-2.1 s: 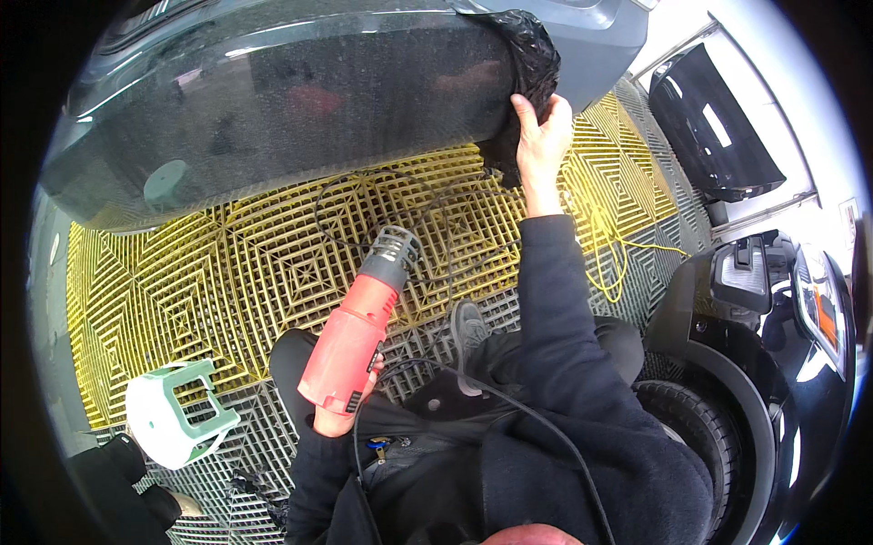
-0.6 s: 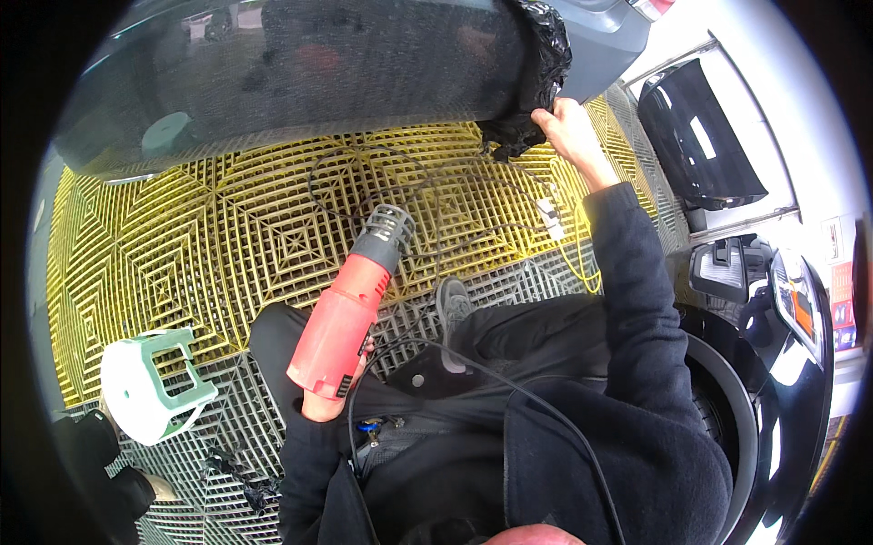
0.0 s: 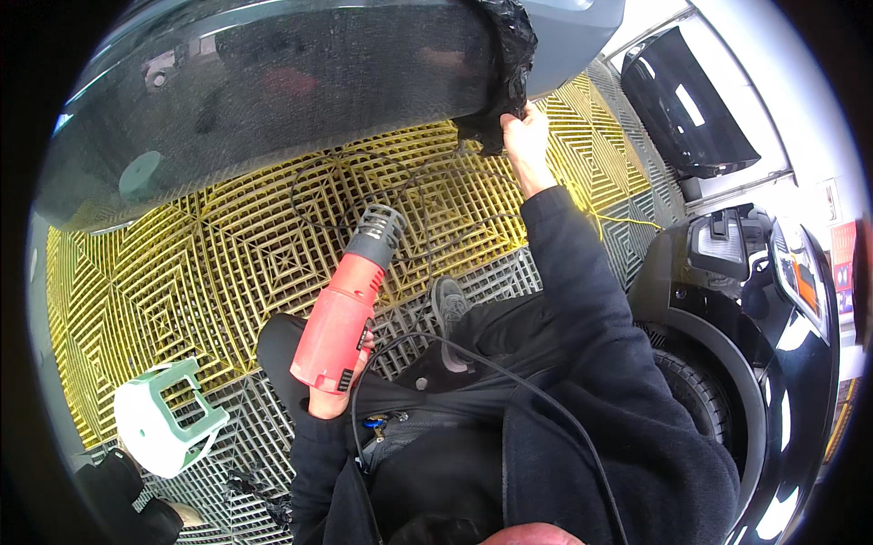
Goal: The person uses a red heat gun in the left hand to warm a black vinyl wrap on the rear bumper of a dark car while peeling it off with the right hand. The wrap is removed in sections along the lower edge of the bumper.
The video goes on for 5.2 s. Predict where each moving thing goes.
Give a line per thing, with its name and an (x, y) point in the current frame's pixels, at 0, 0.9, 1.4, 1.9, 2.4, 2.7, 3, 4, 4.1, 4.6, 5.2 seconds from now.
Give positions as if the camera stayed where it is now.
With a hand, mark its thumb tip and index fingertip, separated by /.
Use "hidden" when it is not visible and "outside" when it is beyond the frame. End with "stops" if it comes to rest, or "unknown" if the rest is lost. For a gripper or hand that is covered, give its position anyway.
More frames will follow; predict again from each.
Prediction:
red heat gun: (346, 302) (335, 337) (344, 320) (340, 311) (336, 309) (334, 310) (332, 315) (323, 323) (323, 327) (326, 344) (330, 348)
crumpled black vinyl wrap: (509, 75) (498, 86) (502, 87) (495, 90) (493, 71) (497, 63) (502, 69) (503, 53) stops
left hand: (367, 350)/(361, 330) (360, 385)/(354, 359) (364, 369)/(359, 345) (363, 356)/(356, 329) (358, 354)/(352, 335) (356, 356)/(351, 339) (354, 359)/(348, 343) (349, 367)/(346, 352) (350, 370)/(346, 356) (354, 385)/(346, 365) (354, 388)/(344, 364)
right hand: (506, 117)/(503, 99) (497, 141)/(493, 135) (496, 146)/(492, 131) (499, 131)/(496, 128) (483, 116)/(500, 113) (465, 114)/(505, 101) (481, 115)/(497, 107) (503, 103)/(491, 101) (503, 102)/(492, 101) (529, 96)/(495, 114) (525, 98)/(498, 122)

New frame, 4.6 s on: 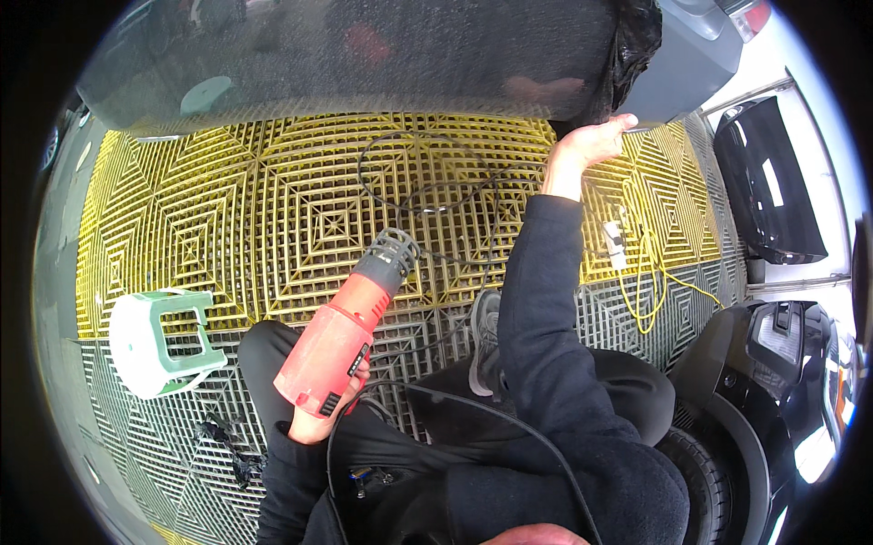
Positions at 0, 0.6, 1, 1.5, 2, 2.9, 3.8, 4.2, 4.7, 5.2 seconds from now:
red heat gun: (344, 327) (348, 332) (348, 334) (350, 334) (364, 315) (364, 305) (375, 319) (382, 320) (385, 306) (388, 310)
crumpled black vinyl wrap: (623, 61) (625, 64) (623, 67) (622, 70) (625, 81) (619, 102) (611, 104) (607, 111) stops
left hand: (360, 381)/(358, 356) (360, 383)/(358, 354) (354, 386)/(353, 356) (355, 381)/(359, 369) (368, 362)/(372, 345) (367, 354)/(372, 342) (365, 366)/(368, 349) (367, 368)/(371, 349) (375, 352)/(380, 335) (376, 356)/(379, 337)
right hand: (639, 119)/(597, 130) (633, 121)/(599, 139) (630, 122)/(598, 141) (630, 125)/(599, 146) (568, 128)/(589, 134) (552, 137)/(549, 137) (543, 152)/(539, 150) (542, 158)/(537, 156) (578, 172)/(548, 162) (546, 115)/(529, 117)

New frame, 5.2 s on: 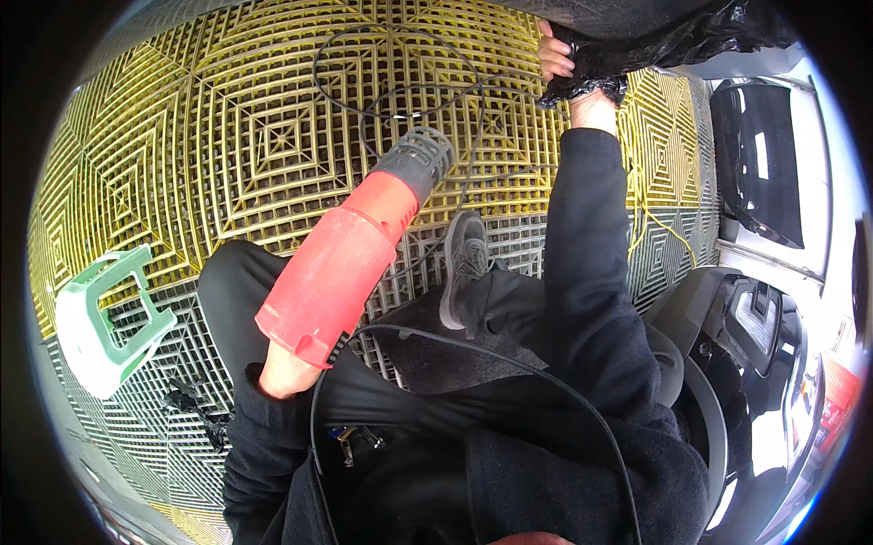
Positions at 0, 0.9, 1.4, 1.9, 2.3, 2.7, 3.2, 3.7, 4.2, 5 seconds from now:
red heat gun: (352, 251) (348, 270) (351, 275) (356, 265) (349, 255) (346, 264) (352, 270) (353, 272) (360, 255) (359, 251)
left hand: (341, 310)/(343, 286) (339, 337)/(340, 306) (340, 344)/(340, 312) (344, 327)/(344, 298) (341, 321)/(344, 290) (337, 330)/(340, 301) (332, 338)/(334, 304) (320, 335)/(327, 296) (327, 317)/(339, 283) (340, 310)/(342, 280)
right hand: (567, 27)/(546, 26) (550, 42)/(554, 48) (549, 47)/(554, 53) (548, 54)/(550, 60) (569, 30)/(522, 35) (564, 24)/(539, 29) (561, 22)/(544, 39) (559, 30)/(544, 43) (638, 84)/(603, 68) (606, 51)/(629, 42)

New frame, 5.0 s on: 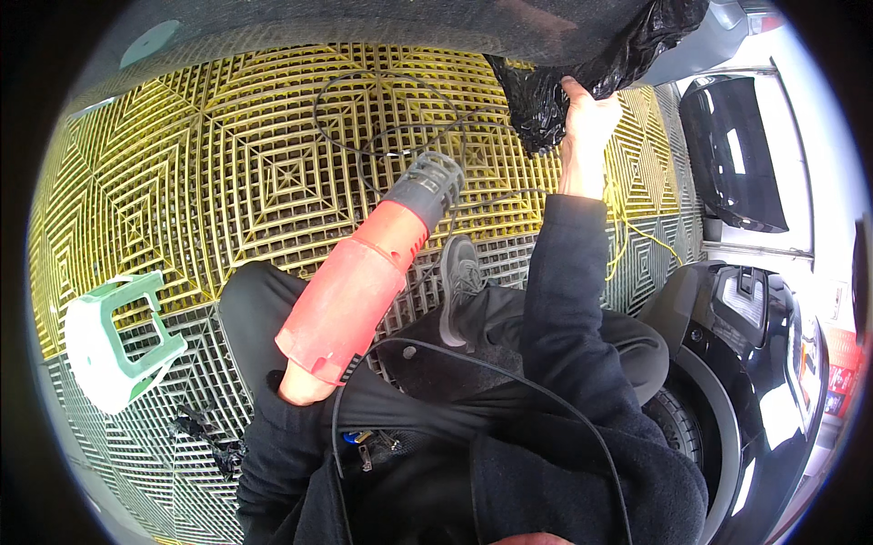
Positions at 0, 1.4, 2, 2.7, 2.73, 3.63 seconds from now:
red heat gun: (367, 270) (373, 285) (353, 249) (345, 273) (344, 274) (348, 252)
crumpled black vinyl wrap: (596, 74) (603, 69) (616, 57) (608, 52) (608, 52) (613, 56)
left hand: (351, 323)/(352, 297) (337, 331)/(350, 302) (350, 307)/(353, 287) (355, 341)/(354, 318) (355, 343)/(353, 321) (360, 325)/(359, 304)
right hand: (564, 77)/(583, 66) (560, 91)/(570, 76) (577, 64)/(601, 61) (573, 69)/(587, 62) (574, 68)/(588, 62) (580, 70)/(594, 72)

